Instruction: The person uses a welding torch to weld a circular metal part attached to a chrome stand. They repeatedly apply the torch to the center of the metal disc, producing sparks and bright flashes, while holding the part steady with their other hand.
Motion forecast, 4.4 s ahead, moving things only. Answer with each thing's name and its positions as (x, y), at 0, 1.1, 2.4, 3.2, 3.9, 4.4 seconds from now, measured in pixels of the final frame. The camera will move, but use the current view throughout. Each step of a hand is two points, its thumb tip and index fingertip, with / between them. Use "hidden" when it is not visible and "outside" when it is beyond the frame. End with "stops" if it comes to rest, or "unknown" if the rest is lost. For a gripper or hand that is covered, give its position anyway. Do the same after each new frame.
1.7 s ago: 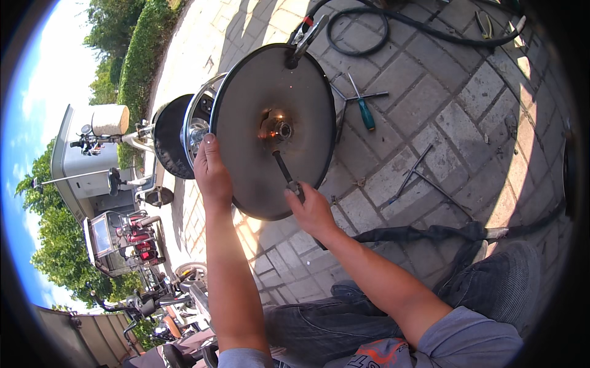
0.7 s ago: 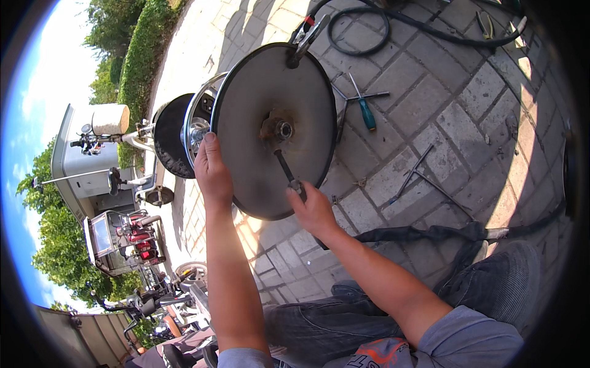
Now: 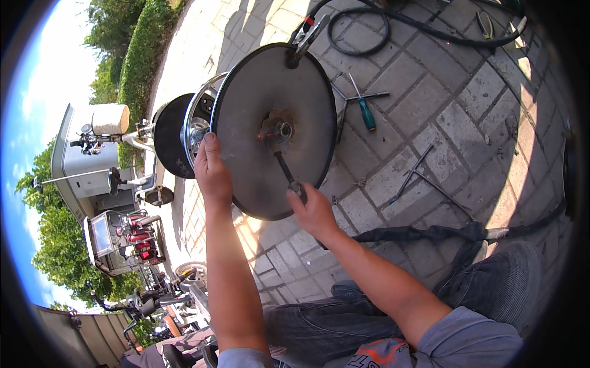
welding torch: (292, 183) (212, 288) (276, 286) (307, 178) (293, 245) (273, 242)
chrome stool with round base: (264, 132) (124, 275) (213, 243) (264, 116) (216, 197) (215, 215)
left hand: (205, 134)/(225, 134) (103, 267)/(122, 259) (213, 278)/(213, 272) (214, 137)/(232, 134) (182, 213)/(203, 204) (176, 220)/(195, 208)
right hand: (289, 193)/(294, 191) (207, 298)/(216, 287) (274, 302)/(283, 285) (305, 192)/(311, 183) (281, 249)/(293, 234) (267, 258)/(277, 245)

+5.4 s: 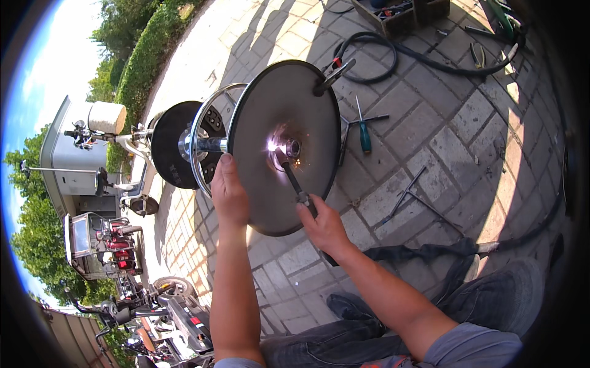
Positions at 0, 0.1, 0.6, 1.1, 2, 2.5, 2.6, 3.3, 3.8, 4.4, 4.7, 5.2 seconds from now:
welding torch: (301, 193) (299, 200) (301, 199) (299, 207) (298, 201) (301, 196) (300, 196) (299, 203) (298, 198) (300, 204) (301, 197) (301, 204)
right hand: (299, 205)/(303, 203) (298, 213)/(302, 208) (299, 211)/(303, 207) (297, 220)/(302, 215) (297, 213)/(302, 209) (299, 209)/(303, 206) (299, 208)/(304, 204) (297, 216)/(303, 210) (295, 212)/(302, 206) (299, 219)/(304, 207) (297, 210)/(302, 206) (299, 217)/(305, 210)

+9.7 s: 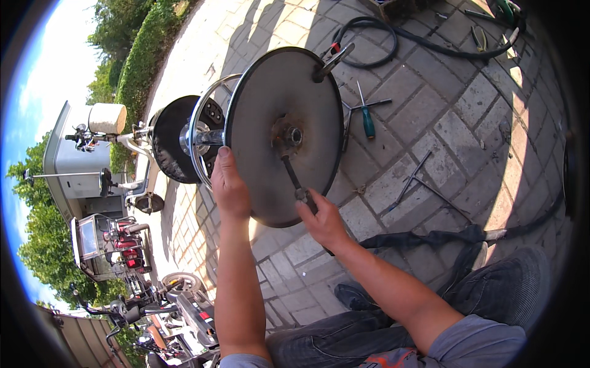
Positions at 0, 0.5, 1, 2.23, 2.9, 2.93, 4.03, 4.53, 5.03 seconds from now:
welding torch: (299, 188) (298, 193) (298, 186) (283, 200) (214, 294) (213, 294) (288, 199) (295, 183) (297, 190)
chrome stool with round base: (270, 137) (270, 137) (271, 135) (247, 154) (121, 285) (120, 284) (251, 143) (264, 128) (267, 131)
left hand: (220, 149)/(239, 142) (218, 149)/(241, 142) (220, 145)/(244, 140) (203, 168)/(225, 159) (109, 285)/(126, 282) (109, 286)/(126, 283) (204, 155)/(227, 147) (215, 140)/(238, 136) (216, 142)/(241, 138)
right hand: (298, 204)/(301, 194) (298, 209)/(302, 197) (298, 201)/(302, 191) (284, 216)/(290, 205) (208, 300)/(217, 285) (208, 301)/(217, 286) (285, 215)/(292, 204) (295, 198)/(301, 186) (294, 205)/(301, 192)

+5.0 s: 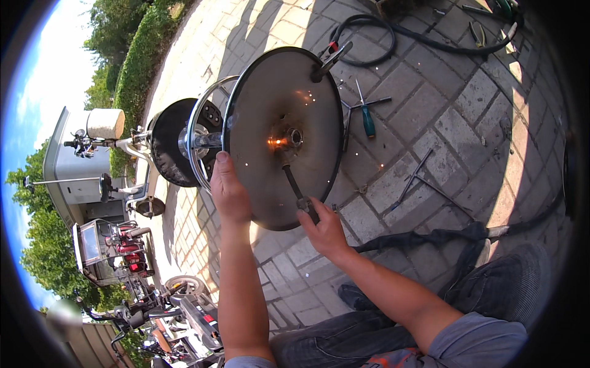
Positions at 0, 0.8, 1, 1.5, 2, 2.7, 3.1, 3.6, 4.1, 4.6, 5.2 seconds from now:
welding torch: (301, 198) (291, 197) (233, 247) (223, 284) (225, 278) (294, 205) (313, 188) (220, 277) (218, 278) (296, 207) (308, 193)
chrome stool with round base: (269, 139) (251, 148) (146, 233) (141, 274) (135, 279) (258, 148) (284, 134) (149, 268) (151, 273) (261, 151) (283, 137)
left hand: (216, 153)/(242, 147) (209, 163)/(232, 153) (130, 230)/(154, 229) (129, 272)/(142, 268) (122, 279)/(135, 274) (210, 161)/(235, 153) (233, 150)/(254, 143) (137, 264)/(150, 260) (138, 271)/(152, 267) (212, 168)/(234, 158) (229, 153)/(248, 142)
right hand: (298, 213)/(306, 199) (295, 211)/(301, 198) (228, 261)/(236, 249) (218, 291)/(229, 276) (223, 289)/(232, 274) (292, 220)/(298, 208) (310, 205)/(314, 195) (219, 285)/(226, 273) (215, 284)/(222, 273) (292, 224)/(299, 211) (305, 208)/(312, 196)

